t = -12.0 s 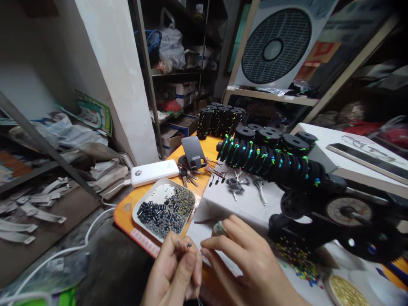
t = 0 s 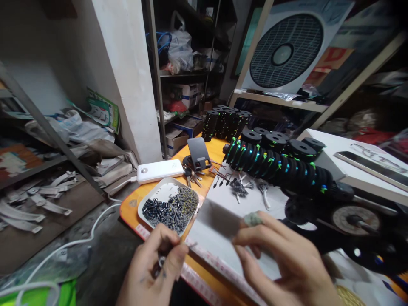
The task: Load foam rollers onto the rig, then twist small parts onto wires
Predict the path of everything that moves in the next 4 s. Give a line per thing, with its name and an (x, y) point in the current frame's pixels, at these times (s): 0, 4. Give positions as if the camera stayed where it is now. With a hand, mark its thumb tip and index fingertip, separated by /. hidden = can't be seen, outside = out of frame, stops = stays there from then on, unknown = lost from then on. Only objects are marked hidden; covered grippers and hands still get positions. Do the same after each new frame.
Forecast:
right hand: (244, 245)/(241, 253) (234, 248)/(226, 258)

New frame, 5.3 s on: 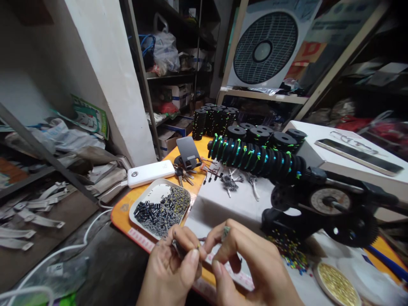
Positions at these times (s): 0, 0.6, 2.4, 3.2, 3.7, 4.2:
thin dark wire piece: (203, 240) (201, 239) hidden (195, 237) (198, 237) (203, 237)
handful of small dark metal parts: (178, 249) (179, 249) (187, 252) hidden hidden hidden
left hand: (203, 247)/(191, 258) (208, 246)/(191, 260) (188, 238)/(190, 244) unknown
right hand: (219, 265)/(225, 276) (216, 260)/(220, 273) (211, 243)/(201, 250) (209, 239)/(198, 245) (203, 252)/(192, 250) (225, 236)/(218, 245)

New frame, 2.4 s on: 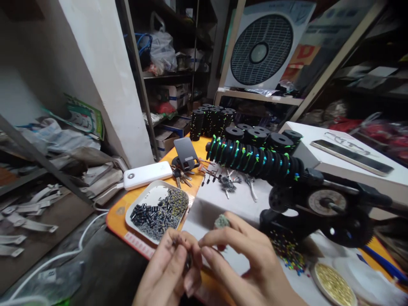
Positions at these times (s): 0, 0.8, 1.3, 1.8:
thin dark wire piece: hidden (193, 242) (197, 241) (203, 242)
right hand: (211, 248)/(200, 255) (208, 244)/(197, 250) (202, 257)/(191, 255) (225, 241)/(218, 250)

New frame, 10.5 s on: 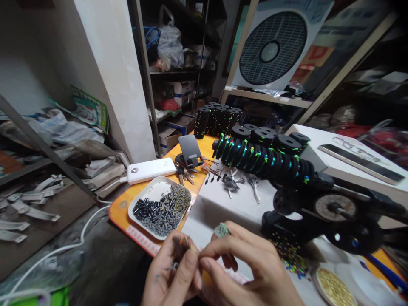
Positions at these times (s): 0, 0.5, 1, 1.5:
handful of small dark metal parts: hidden (163, 248) (196, 229) (195, 239)
right hand: (212, 258)/(204, 268) (232, 243)/(230, 254) (218, 236)/(209, 242) (219, 243)/(212, 252)

